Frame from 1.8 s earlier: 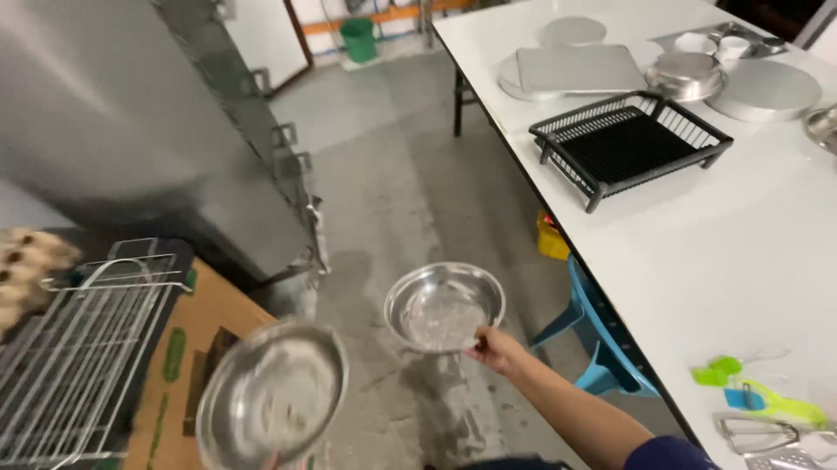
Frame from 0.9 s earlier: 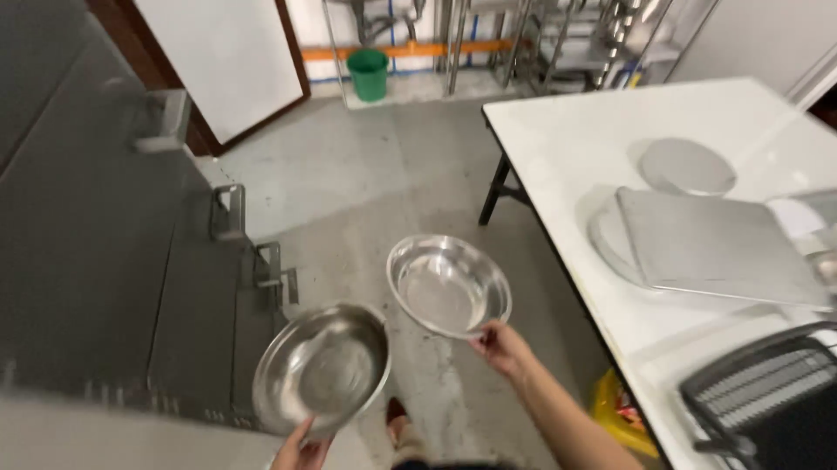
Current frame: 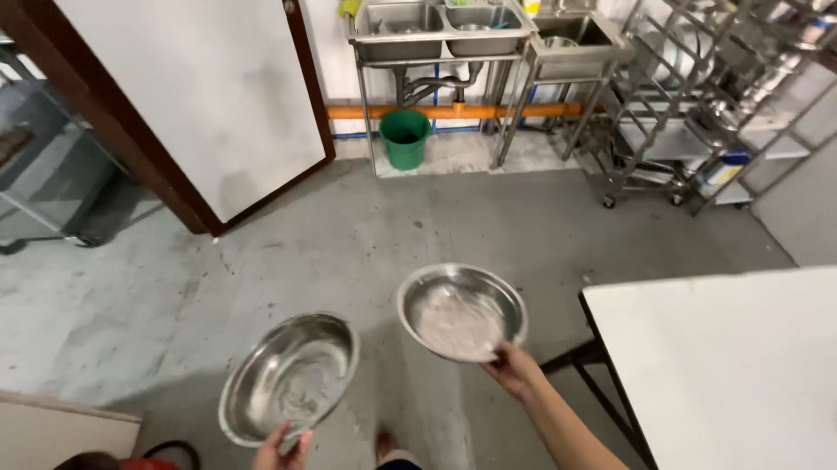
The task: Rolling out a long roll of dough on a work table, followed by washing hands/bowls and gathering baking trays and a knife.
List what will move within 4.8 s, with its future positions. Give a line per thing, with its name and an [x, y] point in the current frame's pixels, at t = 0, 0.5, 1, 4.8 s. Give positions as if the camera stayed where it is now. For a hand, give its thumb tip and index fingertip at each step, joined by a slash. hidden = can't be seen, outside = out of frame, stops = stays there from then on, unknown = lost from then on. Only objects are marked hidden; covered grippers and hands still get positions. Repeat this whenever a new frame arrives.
steel bowl with brown residue: [289, 379] [296, 202] [338, 110] outside
steel bowl with white flour residue: [462, 312] [454, 174] [475, 77] outside
left hand: [283, 416]/[292, 414] [296, 229]/[305, 236] [330, 144]/[333, 146] outside
right hand: [496, 338]/[490, 338] [482, 221]/[478, 223] [492, 125]/[493, 125] unknown

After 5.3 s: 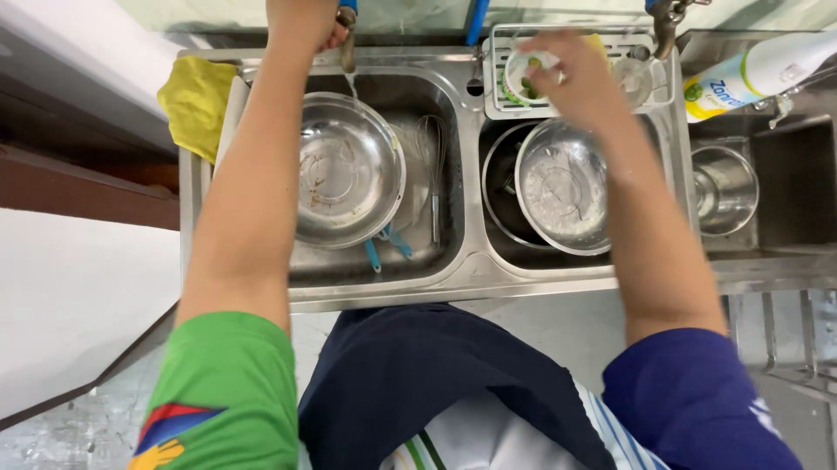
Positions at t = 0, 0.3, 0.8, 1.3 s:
metal tap handle: [340, 16] [343, 16] [339, 34] [351, 34]
left hand: outside/[338, 15] [326, 3]/[331, 9] outside/[332, 13] [302, 74]/[320, 69]
right hand: [524, 73]/[517, 46] [434, 188]/[425, 175] [385, 180]/[377, 172] [322, 48]/[318, 79]

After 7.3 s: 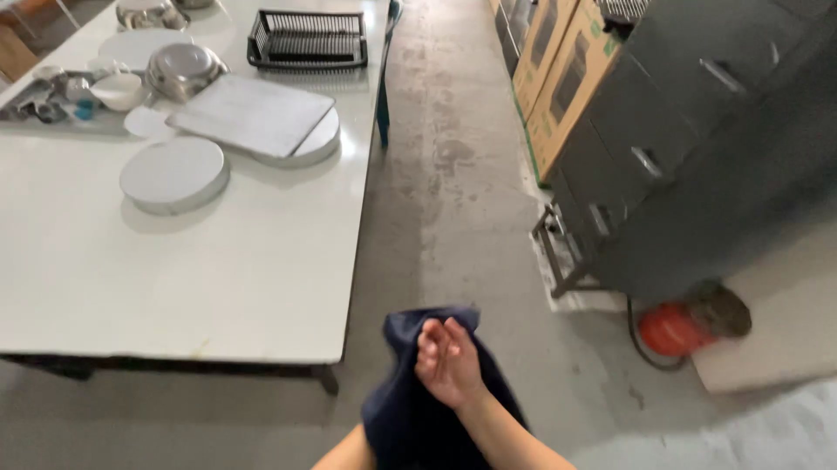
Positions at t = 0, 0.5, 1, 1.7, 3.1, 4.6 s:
right hand: [448, 338]/[424, 349] [461, 163]/[442, 165] [198, 312]/[192, 261] outside outside outside

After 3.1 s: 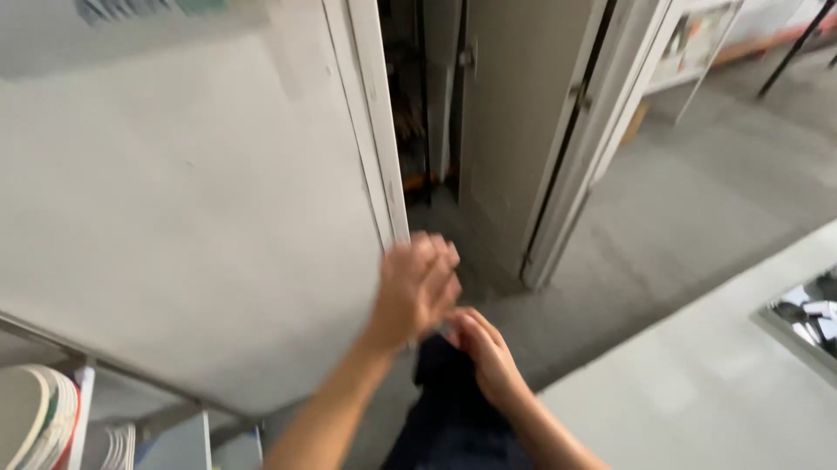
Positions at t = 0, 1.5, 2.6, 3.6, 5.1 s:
left hand: [456, 294]/[450, 261] [470, 179]/[460, 156] [438, 173]/[423, 166] [396, 159]/[382, 161] [206, 232]/[206, 233]
right hand: [466, 327]/[449, 325] [501, 149]/[494, 156] [431, 151]/[426, 158] [387, 130]/[385, 137] [216, 205]/[212, 211]

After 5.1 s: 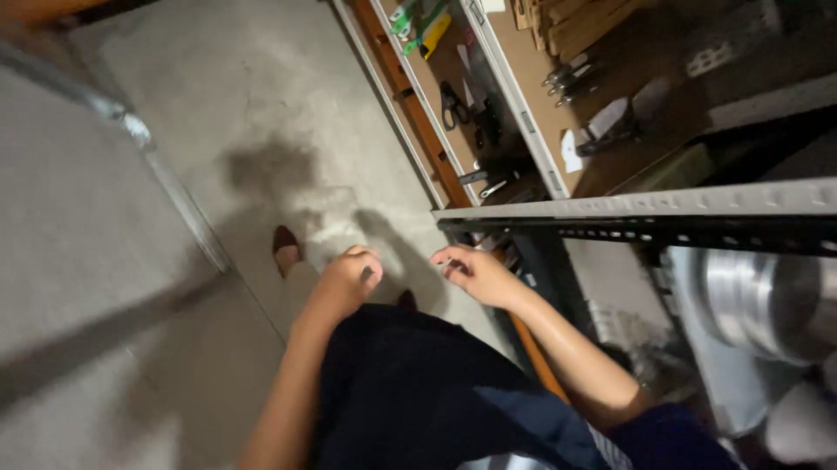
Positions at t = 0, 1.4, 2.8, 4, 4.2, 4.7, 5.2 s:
long knife with black handle: hidden [496, 115] [494, 109] [392, 183] [384, 172] [432, 223] [477, 271]
left hand: [377, 277]/[377, 273] [304, 354]/[302, 344] [300, 320]/[300, 313] [304, 263]/[304, 262] [296, 213]/[293, 220] [300, 157]/[298, 157] [315, 168]/[327, 164]
right hand: [448, 274]/[436, 263] [492, 133]/[504, 126] [477, 118]/[490, 114] [399, 203]/[399, 209] [400, 218]/[402, 222] [423, 232]/[428, 232] [470, 282]/[473, 281]

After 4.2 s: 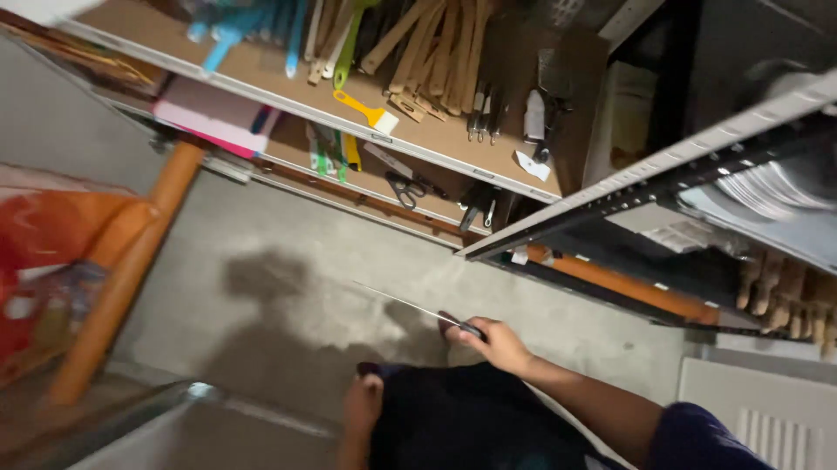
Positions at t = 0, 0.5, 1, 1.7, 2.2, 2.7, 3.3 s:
long knife with black handle: [421, 309] [495, 331] [555, 330] [545, 283] [511, 264] [673, 340] outside
left hand: [379, 378]/[381, 384] [354, 347]/[352, 347] [371, 345]/[376, 335] [417, 290]/[416, 287] [383, 243]/[379, 240] [502, 254]/[503, 256] [591, 354]/[592, 357]
right hand: [463, 334]/[465, 333] [496, 346]/[497, 337] [558, 345]/[558, 337] [562, 334]/[562, 339] [523, 315]/[528, 310] [637, 388]/[621, 393] outside

